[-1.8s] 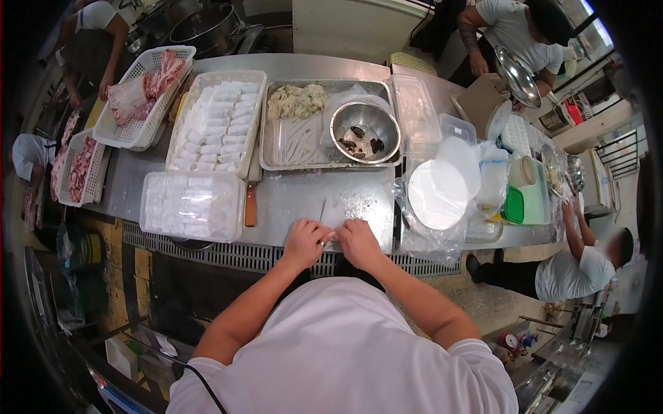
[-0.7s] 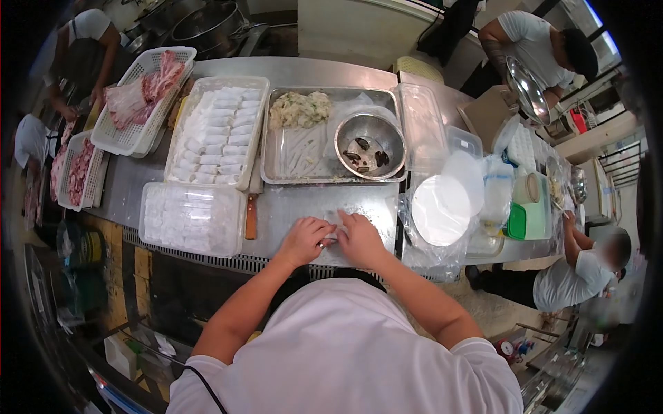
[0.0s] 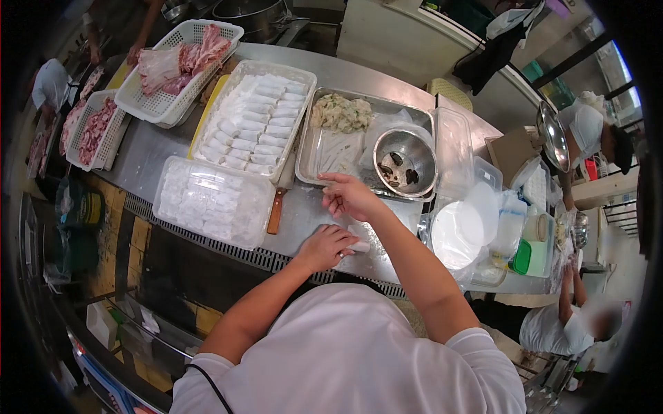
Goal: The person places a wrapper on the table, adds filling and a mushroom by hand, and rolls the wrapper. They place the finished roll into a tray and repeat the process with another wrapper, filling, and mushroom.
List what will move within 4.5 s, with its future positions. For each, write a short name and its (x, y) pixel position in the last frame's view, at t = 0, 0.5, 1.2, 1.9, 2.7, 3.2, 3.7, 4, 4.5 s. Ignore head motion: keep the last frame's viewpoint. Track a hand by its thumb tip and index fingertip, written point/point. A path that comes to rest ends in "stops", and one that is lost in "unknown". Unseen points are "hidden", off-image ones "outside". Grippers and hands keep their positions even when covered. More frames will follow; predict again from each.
white spring roll: (357, 246) (357, 246) (356, 237) (352, 222) (232, 113) hidden hidden hidden hidden
left hand: (352, 254)/(357, 240) (352, 254)/(357, 241) (352, 243)/(358, 232) (328, 234)/(324, 218) (326, 234)/(321, 217) (330, 238)/(328, 222) (364, 251)/(370, 239) (373, 259)/(380, 248) (368, 260)/(375, 246)
right hand: (326, 193)/(317, 179) (375, 240)/(355, 223) (363, 248)/(363, 237) (352, 229)/(356, 208) (229, 115)/(232, 112) (344, 228)/(342, 219) (439, 262)/(441, 257) (461, 255)/(464, 248) (463, 239)/(464, 238)

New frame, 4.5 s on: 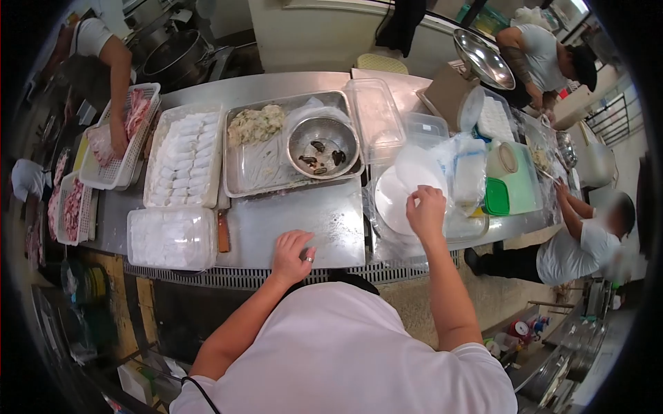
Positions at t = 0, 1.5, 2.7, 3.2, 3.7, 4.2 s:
round white wrapper: (420, 173) (293, 218) stops
portion of pale minced filling: hidden hidden (262, 125) (260, 139) (262, 137) (239, 190)
left hand: (312, 251)/(312, 236) (279, 251)/(277, 245) (279, 242)/(277, 235) stops
right hand: (410, 200)/(411, 199) (316, 249)/(318, 245) (261, 138)/(258, 128) (259, 150)/(260, 148) (260, 147)/(260, 146) (242, 190)/(239, 189)

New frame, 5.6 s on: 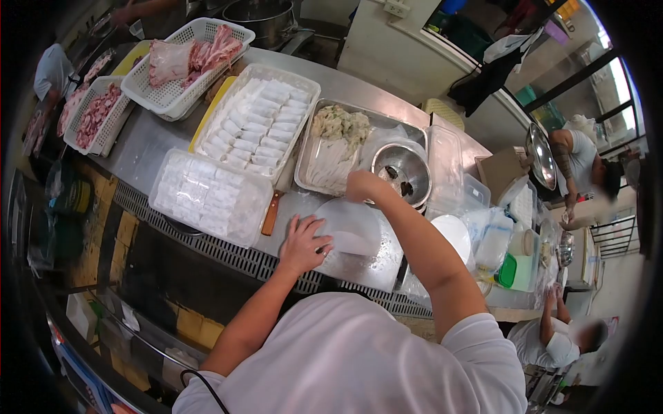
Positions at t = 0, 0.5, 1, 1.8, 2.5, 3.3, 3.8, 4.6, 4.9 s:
portion of pale minced filling: (349, 194) (332, 191) (335, 242) (341, 241) stops
dark mushroom slice: (406, 188) (406, 188) (406, 188) (406, 188) (405, 189) (403, 190) (383, 190) (341, 240) (344, 241)
right hand: (355, 196)/(358, 194) (328, 185)/(325, 189) (342, 250)/(335, 241) (353, 245)/(352, 241) (354, 250)/(349, 236) (406, 188)/(406, 185) (386, 197)/(386, 191) (347, 246)/(346, 240) (354, 204)/(350, 196)

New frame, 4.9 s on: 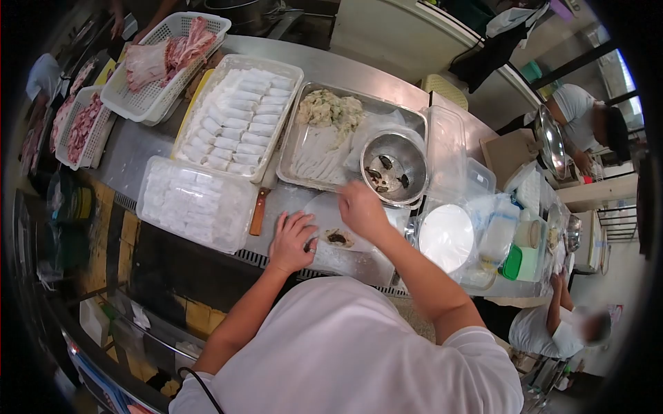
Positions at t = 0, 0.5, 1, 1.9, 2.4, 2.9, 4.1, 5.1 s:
right hand: (343, 201)/(339, 192) (342, 111)/(344, 106) (341, 103)/(339, 95) (336, 145)/(337, 144) (354, 124)/(354, 116) (363, 105)/(364, 103) (355, 238)/(351, 236) (341, 179)/(335, 173)

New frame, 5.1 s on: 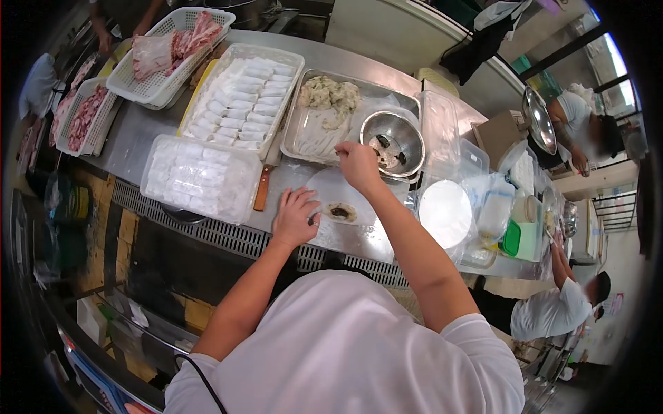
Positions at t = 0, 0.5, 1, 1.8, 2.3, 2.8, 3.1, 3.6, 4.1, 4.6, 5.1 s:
round white wrapper: (342, 200) (342, 200) (342, 199) (341, 198) (353, 202) (348, 203) (345, 206) (344, 230) (345, 231) (341, 227) (347, 217)
portion of pale minced filling: (340, 212) (340, 212) (340, 212) (339, 212) (350, 220) hidden hidden hidden hidden hidden hidden
dark mushroom slice: (340, 212) (340, 212) (340, 212) (339, 212) (351, 219) hidden hidden hidden hidden hidden hidden
left hand: (315, 216)/(318, 205) (316, 216)/(318, 205) (317, 215)/(318, 203) (317, 217)/(306, 217) (342, 226)/(343, 219) (335, 228)/(338, 205) (334, 229)/(341, 202) (327, 254)/(343, 237) (343, 236)/(344, 233) (339, 231)/(346, 221) (342, 222)/(348, 209)
right hand: (343, 152)/(336, 147) (352, 212)/(351, 209) (372, 221)/(371, 209) (358, 223)/(362, 227) (355, 226)/(357, 225) (347, 225)/(347, 218) (343, 228)/(344, 221) (350, 259)/(349, 237) (352, 241)/(352, 234) (351, 239)/(350, 228) (353, 226)/(354, 216)

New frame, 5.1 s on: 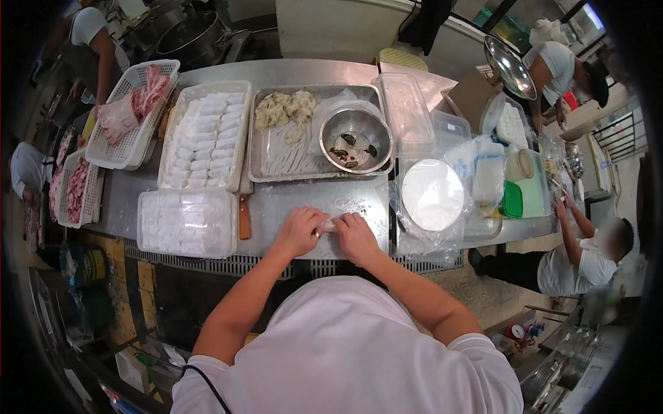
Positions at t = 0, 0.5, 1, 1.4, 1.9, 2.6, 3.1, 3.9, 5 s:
round white wrapper: (328, 225) (334, 227) (331, 230) (332, 230) (333, 230) (325, 211) (291, 184) (191, 120) hidden
left hand: (324, 230)/(326, 217) (324, 236)/(329, 222) (326, 240)/(328, 224) (327, 240)/(329, 225) (327, 238)/(329, 224) (321, 212)/(321, 199) (293, 222)/(286, 209) (292, 224)/(285, 211) (348, 238)/(351, 226)
right hand: (336, 232)/(335, 222) (324, 200)/(331, 175) (268, 196)/(259, 181) (348, 216)/(325, 199) (364, 233)/(348, 215) (333, 221)/(330, 202) (290, 191)/(290, 181) (189, 124)/(191, 117) (387, 237)/(388, 230)

